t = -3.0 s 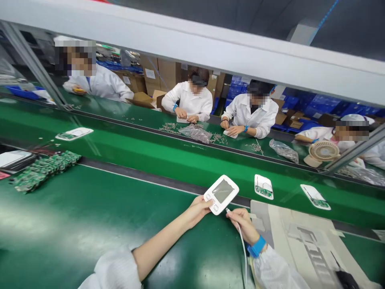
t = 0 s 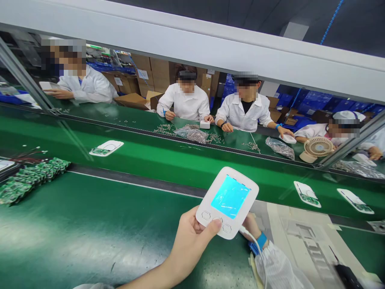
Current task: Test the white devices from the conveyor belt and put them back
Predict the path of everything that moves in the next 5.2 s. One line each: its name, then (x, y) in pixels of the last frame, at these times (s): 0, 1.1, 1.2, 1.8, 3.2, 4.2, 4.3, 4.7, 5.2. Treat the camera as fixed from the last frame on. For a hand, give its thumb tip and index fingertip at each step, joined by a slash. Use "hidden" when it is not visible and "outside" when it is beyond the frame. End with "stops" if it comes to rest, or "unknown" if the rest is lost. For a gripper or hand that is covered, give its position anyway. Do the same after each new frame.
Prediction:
white device with LCD screen: (227, 202) (222, 176) (222, 178) (269, 187) stops
white device with LCD screen: (106, 148) (106, 148) (106, 148) (106, 148) (152, 151) (157, 147) (157, 150) (206, 193) (212, 190)
white power cable: (255, 242) (241, 239) (240, 238) (237, 233) (234, 225) (235, 229) (236, 230) (236, 231) (233, 235)
left hand: (223, 220)/(225, 208) (223, 182)/(223, 182) (231, 188)/(227, 190) (155, 167)/(148, 161) (162, 160)/(153, 155) (156, 155)/(151, 152) (158, 158)/(152, 152) (208, 196)/(207, 188) (211, 202)/(209, 193)
right hand: (237, 208)/(232, 218) (228, 223)/(227, 224) (227, 222)/(227, 223) (228, 216)/(226, 220) (226, 213)/(226, 218) (227, 212)/(225, 218) (227, 212)/(225, 219) (226, 210)/(223, 214) (220, 214)/(217, 216)

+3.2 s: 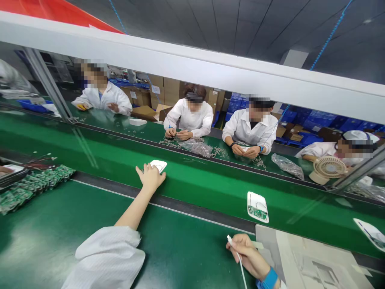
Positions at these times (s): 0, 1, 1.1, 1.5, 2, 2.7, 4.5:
white device with LCD screen: (157, 167) (162, 164) (162, 167) (212, 223) (218, 220) (217, 219) (229, 244)
white power cable: (239, 258) (241, 264) (242, 266) (242, 267) (238, 271) (240, 276) hidden
left hand: (165, 173)/(156, 168) (160, 168)/(155, 164) (161, 172)/(156, 165) (211, 219)/(210, 209) (213, 226)/(211, 215) (213, 227)/(210, 217) (219, 266)/(207, 251)
right hand: (231, 241)/(230, 249) (231, 240)/(228, 248) (231, 240)/(229, 249) (230, 238)/(227, 242) (223, 242)/(220, 244) (223, 243)/(221, 248) unknown

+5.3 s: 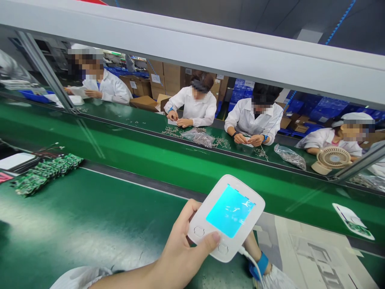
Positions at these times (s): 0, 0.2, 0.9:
white device with LCD screen: (226, 217) (228, 212) (218, 195)
white power cable: hidden (250, 253) (238, 247)
left hand: (218, 235)/(209, 223) (221, 223)/(213, 215) (212, 198)/(209, 190)

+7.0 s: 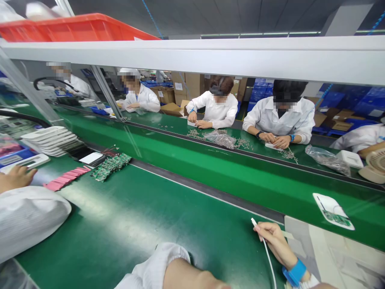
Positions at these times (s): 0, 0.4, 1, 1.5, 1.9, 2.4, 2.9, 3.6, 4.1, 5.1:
white power cable: (265, 245) (270, 245) (271, 249) (279, 265) (280, 271) (277, 264) (272, 249) (268, 241) stops
right hand: (256, 226)/(255, 234) (261, 225)/(259, 230) (260, 223)/(258, 229) (264, 222)/(261, 223) (265, 222)/(262, 223) (262, 221)/(260, 223) (260, 220)/(258, 224) stops

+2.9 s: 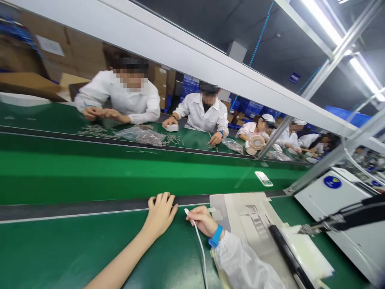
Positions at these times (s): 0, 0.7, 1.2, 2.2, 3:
white power cable: (199, 235) (196, 229) (196, 229) (196, 230) (193, 227)
left hand: (176, 204)/(176, 198) (172, 207)/(176, 200) (174, 206)/(176, 198) (172, 206)/(171, 200) (172, 211)/(170, 201)

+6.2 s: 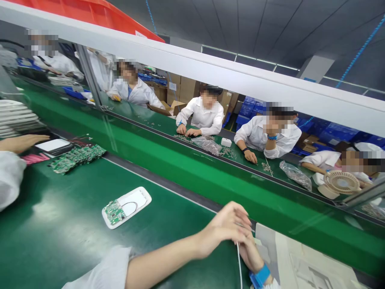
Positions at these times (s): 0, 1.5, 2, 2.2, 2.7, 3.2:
white device with LCD screen: (126, 206) hidden (225, 215) (228, 216) (227, 213) (226, 212)

